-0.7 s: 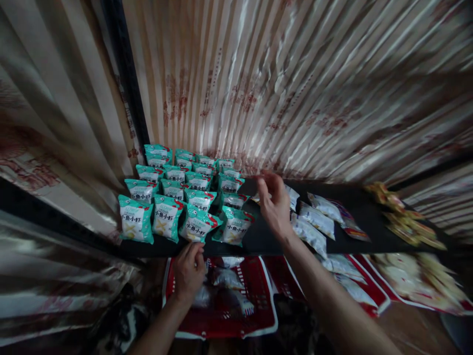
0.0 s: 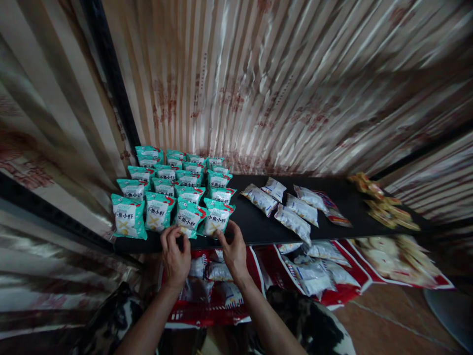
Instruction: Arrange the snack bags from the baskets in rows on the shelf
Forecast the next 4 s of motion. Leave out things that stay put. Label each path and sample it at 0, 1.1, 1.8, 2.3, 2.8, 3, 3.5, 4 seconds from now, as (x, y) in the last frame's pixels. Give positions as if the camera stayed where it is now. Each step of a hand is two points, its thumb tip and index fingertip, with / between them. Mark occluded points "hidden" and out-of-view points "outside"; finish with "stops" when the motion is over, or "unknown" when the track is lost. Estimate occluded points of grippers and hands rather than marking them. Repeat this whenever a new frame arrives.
left hand: (184, 236)/(182, 228) (198, 238)/(199, 235) (197, 237)/(199, 234) (197, 236)/(199, 233) (198, 235)/(201, 233) (199, 237)/(201, 234) (227, 269)/(230, 266) (237, 354)/(237, 325)
right hand: (220, 230)/(226, 221) (232, 209)/(229, 203) (242, 184)/(229, 183) (237, 178)/(222, 179) (234, 172)/(221, 175) (237, 174)/(226, 176) (257, 253)/(246, 255) outside

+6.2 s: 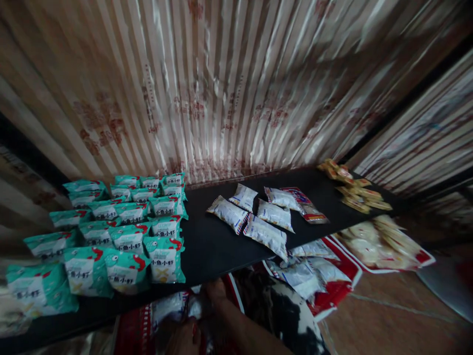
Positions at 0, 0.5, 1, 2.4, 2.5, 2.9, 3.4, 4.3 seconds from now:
cream and red snack bag with striped edges: hidden hidden (234, 331) (208, 188) (206, 186) (201, 185) (197, 186) (201, 191)
cream and red snack bag with striped edges: (228, 213) (228, 213) (222, 209) (243, 209) (243, 209) (243, 209) (243, 209) (230, 206)

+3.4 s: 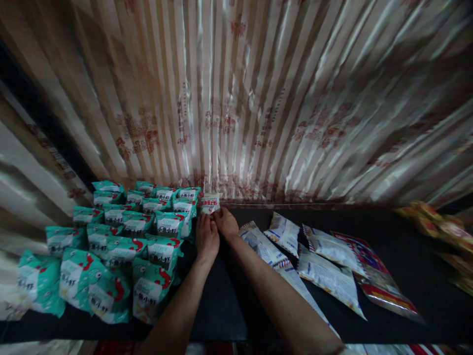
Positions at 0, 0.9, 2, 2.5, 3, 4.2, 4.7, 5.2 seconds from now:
cream and red snack bag with striped edges: (260, 244) (249, 237) (252, 226) (242, 273) (251, 274) (218, 219) (212, 217) (211, 218)
left hand: (211, 222)/(210, 215) (228, 245)/(228, 237) (261, 305)/(269, 302) (221, 286)/(235, 253) (244, 302)/(232, 265) (209, 249)/(205, 232) (209, 258)/(211, 238) (206, 257)/(210, 241)
right hand: (216, 214)/(218, 212) (253, 252)/(255, 236) (272, 240)/(267, 231) (255, 272)/(245, 265) (283, 257)/(256, 271) (222, 231)/(221, 227) (217, 229)/(216, 222) (217, 229)/(218, 219)

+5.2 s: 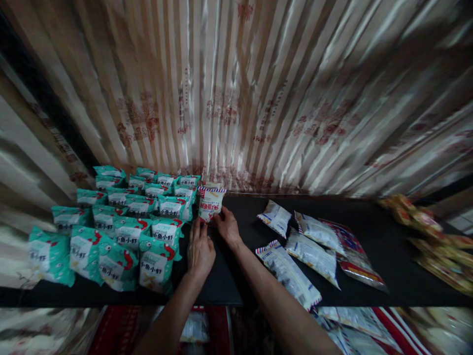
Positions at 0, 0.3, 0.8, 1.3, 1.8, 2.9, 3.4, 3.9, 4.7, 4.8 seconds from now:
cream and red snack bag with striped edges: (289, 275) (289, 275) (297, 283) (270, 264) (255, 286) (220, 233) (208, 217) stops
left hand: (205, 237)/(209, 223) (214, 240)/(216, 233) unknown
right hand: (216, 214)/(216, 205) (222, 216)/(226, 207) (275, 258)/(270, 242) (292, 292)/(288, 264) (286, 304)/(270, 284) (222, 240)/(223, 234) (208, 227)/(212, 220) unknown

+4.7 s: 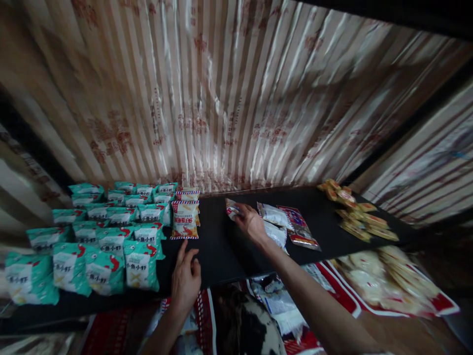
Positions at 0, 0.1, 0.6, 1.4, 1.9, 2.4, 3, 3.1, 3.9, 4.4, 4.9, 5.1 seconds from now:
cream and red snack bag with striped edges: (234, 210) (235, 214) (233, 261) (201, 269) (191, 256) (194, 250) (189, 252) (189, 251) (184, 232) stops
left hand: (194, 260)/(199, 252) (195, 260)/(201, 253) (212, 268)/(201, 248) (191, 278)/(185, 272) (185, 267)/(181, 266) (183, 263)/(177, 259) (178, 268)/(176, 272) (177, 271)/(175, 275) (179, 259)/(180, 257) (179, 257)/(179, 249) (183, 259)/(180, 248) (186, 259)/(184, 252)
right hand: (238, 216)/(234, 205) (239, 217)/(236, 206) (247, 247)/(238, 240) (202, 274)/(200, 265) (193, 263)/(195, 254) (196, 257)/(199, 252) (193, 260)/(196, 254) (192, 258)/(195, 252) (186, 241)/(189, 230) (187, 244)/(192, 229) (188, 246)/(190, 234) (191, 244)/(195, 230)

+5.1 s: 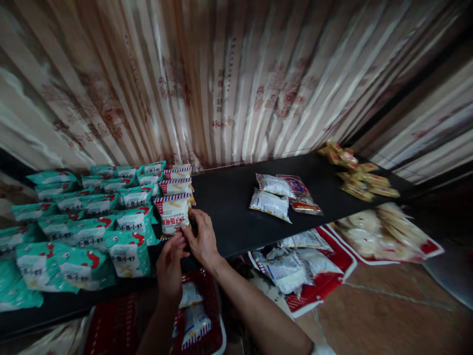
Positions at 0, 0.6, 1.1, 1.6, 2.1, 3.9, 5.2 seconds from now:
cream and red snack bag with striped edges: (270, 205) (271, 204) (265, 211) (253, 229) (236, 233) (174, 236) (177, 239)
left hand: (182, 242)/(180, 234) (214, 242)/(212, 238) (230, 258)/(228, 253) (257, 249)/(243, 235) (238, 249)/(226, 237) (176, 291)/(181, 265) (205, 280)/(206, 262)
right hand: (187, 225)/(190, 210) (273, 214)/(273, 201) (279, 218)/(272, 209) (271, 230)/(261, 228) (273, 231)/(271, 214) (177, 244)/(181, 230) (244, 207)/(244, 192)

